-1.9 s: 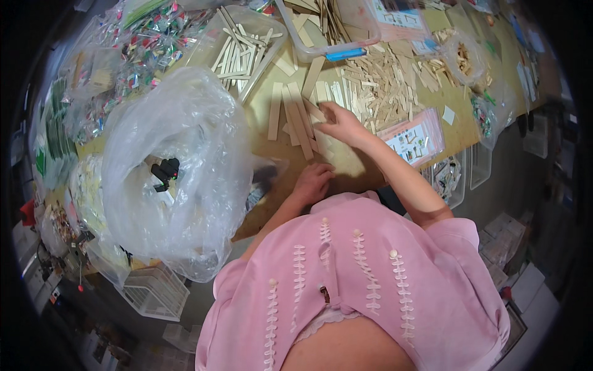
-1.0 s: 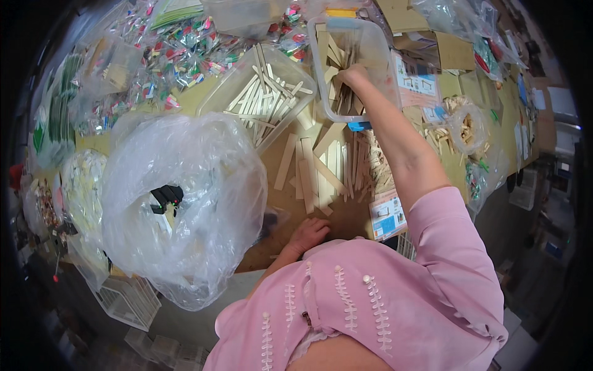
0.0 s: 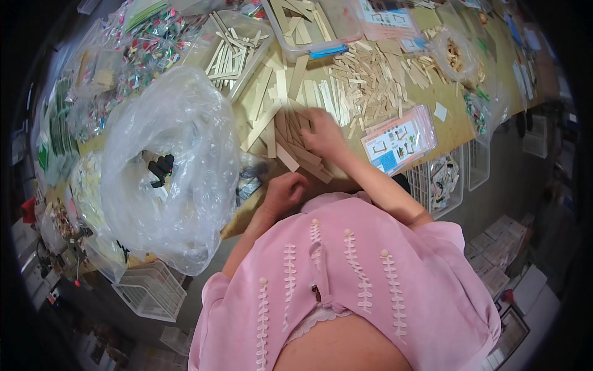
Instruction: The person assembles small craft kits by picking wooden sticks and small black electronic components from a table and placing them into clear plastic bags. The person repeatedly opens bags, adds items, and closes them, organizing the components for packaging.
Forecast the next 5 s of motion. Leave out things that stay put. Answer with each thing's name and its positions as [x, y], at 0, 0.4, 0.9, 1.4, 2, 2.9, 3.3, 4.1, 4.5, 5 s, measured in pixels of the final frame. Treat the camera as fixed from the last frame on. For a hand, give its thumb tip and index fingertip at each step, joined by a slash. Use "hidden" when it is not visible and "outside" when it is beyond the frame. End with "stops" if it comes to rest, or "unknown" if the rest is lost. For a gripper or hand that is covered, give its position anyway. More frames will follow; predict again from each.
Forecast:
bunch of wide wooden slats: [289, 134] [284, 137] [289, 123] [280, 125] stops
bunch of thin pale sticks: [232, 54] [232, 54] [232, 54] [236, 46] [222, 58] [190, 56] [273, 98] [331, 114] stops
large clear plastic bag: [170, 167] [170, 167] [170, 167] [170, 167] [170, 167] [170, 167] [170, 167] [170, 167] [185, 182] [190, 170]
bundle of black wired battery holders: [161, 170] [161, 170] [161, 170] [161, 170] [161, 170] [161, 170] [161, 170] [160, 171] [174, 177] [175, 182]
left hand: [301, 186]/[303, 183] [305, 183]/[307, 180] [285, 135]/[261, 112] [232, 50]/[221, 51] [213, 38]/[210, 40] [189, 43]/[192, 50] [268, 75]/[271, 77] [174, 174]/[176, 169] [217, 192]/[221, 186] [176, 192]/[170, 190]
right hand: [304, 131]/[308, 109] [309, 143]/[311, 128] [295, 86]/[312, 81] [299, 154]/[303, 146] [298, 158]/[303, 150] [298, 157]/[304, 152] [328, 144]/[326, 140] [298, 163]/[280, 152] [257, 177]/[253, 175] [266, 190]/[257, 188]

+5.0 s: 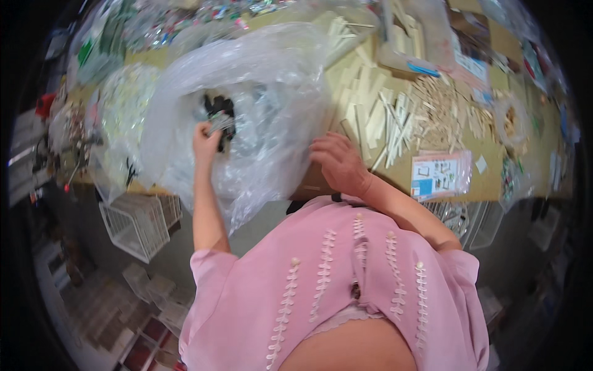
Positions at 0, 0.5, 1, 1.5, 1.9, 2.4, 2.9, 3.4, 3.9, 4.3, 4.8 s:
large clear plastic bag: [239, 116] [236, 125] [213, 122] stops
bundle of black wired battery holders: [221, 121] [144, 147] [367, 174] [292, 104] [314, 122] [320, 138] [318, 151] [312, 151] [314, 150] stops
left hand: [216, 131]/[210, 127] [114, 173]/[117, 166] [294, 153]/[314, 127] [278, 114]/[277, 97] [295, 128]/[297, 100] [299, 126]/[296, 112] [307, 139]/[305, 131] [299, 133]/[300, 121] [299, 137]/[300, 133] [301, 133]/[300, 133] [302, 130]/[299, 126]
right hand: [321, 164]/[315, 158] [333, 140]/[332, 122] [279, 175]/[269, 164] [326, 152]/[320, 144] [320, 126]/[324, 98] [316, 123]/[312, 118] [317, 140]/[312, 142] [315, 140]/[309, 140] [315, 142]/[309, 141] [314, 140]/[316, 134] [315, 141]/[320, 136]

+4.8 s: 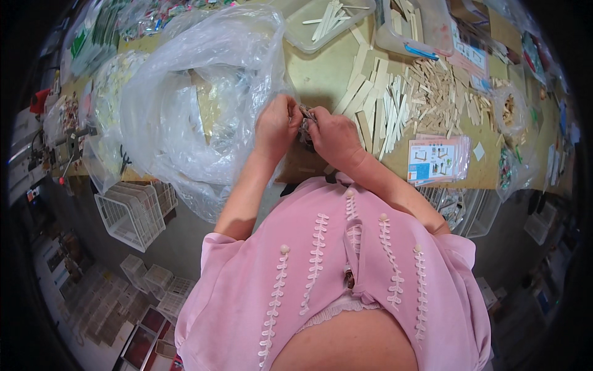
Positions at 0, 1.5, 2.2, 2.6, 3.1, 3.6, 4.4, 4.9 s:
large clear plastic bag: [206, 107] [206, 107] [206, 107] [206, 107] [206, 107] [222, 109] [230, 81] [244, 80]
bundle of black wired battery holders: [306, 126] [328, 105] [338, 103] [344, 103] [323, 88] stops
bundle of black wired battery holders: hidden hidden hidden hidden hidden hidden [214, 50] [230, 48]
left hand: [295, 111]/[292, 107] [259, 75]/[268, 85] [301, 95]/[302, 91] [303, 91]/[301, 76] [264, 134]/[277, 122] [258, 123]/[263, 117] [171, 25]/[178, 10] [208, 45]/[207, 37]
right hand: [309, 122]/[314, 117] [383, 78]/[363, 68] [471, 78]/[442, 31] [384, 51]/[348, 30] [375, 39]/[343, 24] [278, 88]/[264, 82] [216, 33]/[232, 23] [235, 24]/[241, 22]

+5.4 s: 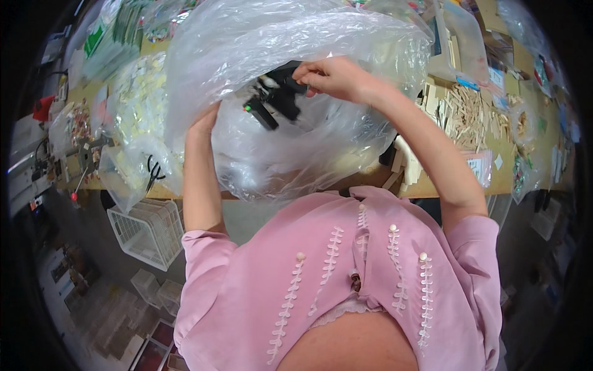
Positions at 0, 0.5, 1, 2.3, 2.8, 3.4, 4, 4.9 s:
large clear plastic bag: [292, 97] [300, 93] [300, 93] [193, 98] [198, 104] stops
bundle of black wired battery holders: [274, 93] [398, 183] [432, 192] [388, 175] [377, 165] [374, 186] [365, 182] [371, 152]
left hand: [224, 80]/[223, 73] [377, 165]/[375, 122] [442, 166]/[450, 160] [218, 97]/[196, 92] [367, 148]/[367, 130] [363, 176]/[365, 172] [353, 174]/[352, 172] [345, 132]/[347, 121]
right hand: [302, 80]/[294, 76] [380, 205]/[378, 127] [422, 174]/[430, 145] [404, 162]/[397, 163] [371, 150]/[367, 150] [368, 181]/[368, 176] [360, 184]/[363, 183] [383, 147]/[380, 141]

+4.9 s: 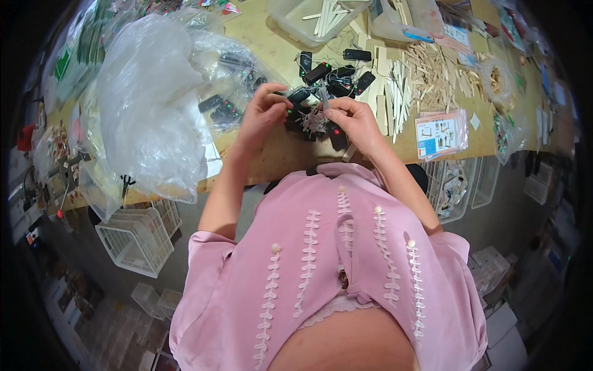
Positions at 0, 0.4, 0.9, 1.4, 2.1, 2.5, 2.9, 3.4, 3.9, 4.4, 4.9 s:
bundle of black wired battery holders: [315, 121] [322, 124] [316, 113] [299, 130] [298, 132] [286, 123] [302, 138] [313, 115] [294, 133] [345, 106] [342, 106]
left hand: [284, 105]/[285, 94] [311, 115]/[308, 111] [282, 105]/[282, 114] [277, 102]/[284, 101] [280, 140]/[279, 131] [258, 124]/[266, 127] [289, 141]/[290, 142] [304, 120]/[304, 110] [275, 103]/[291, 102] [252, 111]/[247, 99] [311, 108]/[310, 101]
right hand: [326, 113]/[323, 109] [340, 100]/[333, 99] [377, 71]/[369, 71] [318, 123]/[315, 120] [320, 121]/[318, 118] [340, 98]/[334, 108] [304, 124]/[307, 132] [327, 91]/[317, 91] [309, 128]/[307, 125] [354, 103]/[352, 114] [409, 83]/[397, 90]

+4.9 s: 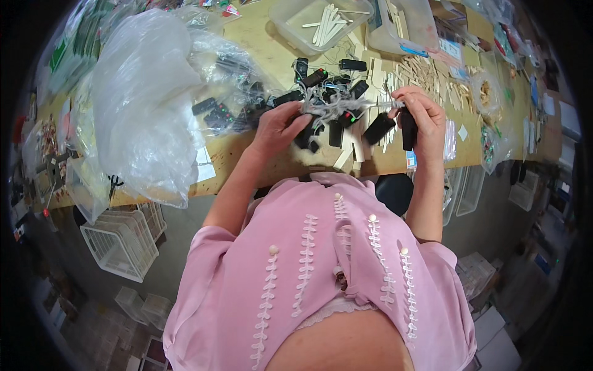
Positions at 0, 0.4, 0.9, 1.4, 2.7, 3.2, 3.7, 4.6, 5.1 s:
bundle of black wired battery holders: [339, 116] [307, 124] [301, 121] [299, 132] [295, 140] [297, 122] [303, 115] [297, 114] [295, 108]
left hand: [307, 116]/[306, 109] [284, 115]/[289, 107] [276, 114]/[277, 112] [281, 104]/[295, 109] [272, 99]/[275, 105] [284, 118]/[281, 126] [279, 98]/[282, 101] [236, 89]/[241, 90] [180, 94]/[186, 95]
right hand: [406, 97]/[394, 102] [337, 107]/[330, 105] [359, 108]/[357, 105] [314, 126]/[309, 113] [315, 120]/[323, 129] [381, 87]/[372, 85] [341, 106]/[334, 101] [356, 105]/[342, 99] [440, 104]/[434, 75]

